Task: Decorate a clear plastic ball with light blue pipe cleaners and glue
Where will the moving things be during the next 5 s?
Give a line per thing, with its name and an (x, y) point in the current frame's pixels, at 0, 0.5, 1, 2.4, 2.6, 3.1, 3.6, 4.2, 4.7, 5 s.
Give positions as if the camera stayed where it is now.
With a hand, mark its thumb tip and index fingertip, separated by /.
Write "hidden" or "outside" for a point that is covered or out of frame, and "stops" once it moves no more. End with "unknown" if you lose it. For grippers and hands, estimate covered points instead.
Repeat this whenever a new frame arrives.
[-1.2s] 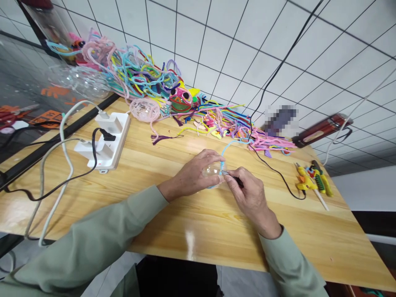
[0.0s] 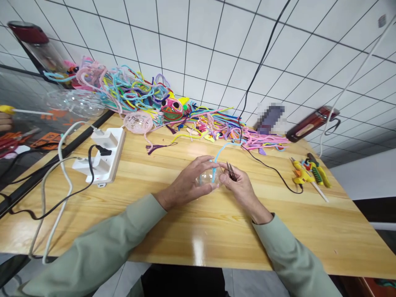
light blue pipe cleaner: (218, 154) (218, 154) (215, 156) (216, 155) (215, 154) (216, 155) (217, 155) (220, 156) (243, 158) (235, 158)
small black thread snips: (231, 172) (227, 176) (223, 179) (222, 178) (225, 177) (225, 177) (223, 178) (250, 182) (253, 185) (256, 188)

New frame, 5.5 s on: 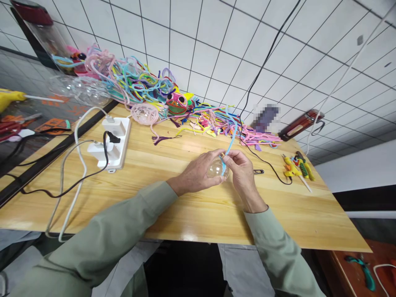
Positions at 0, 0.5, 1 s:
light blue pipe cleaner: (231, 144) (219, 147) (218, 147)
right hand: (222, 156)/(225, 154) (222, 156)/(224, 159) (225, 165)/(224, 165)

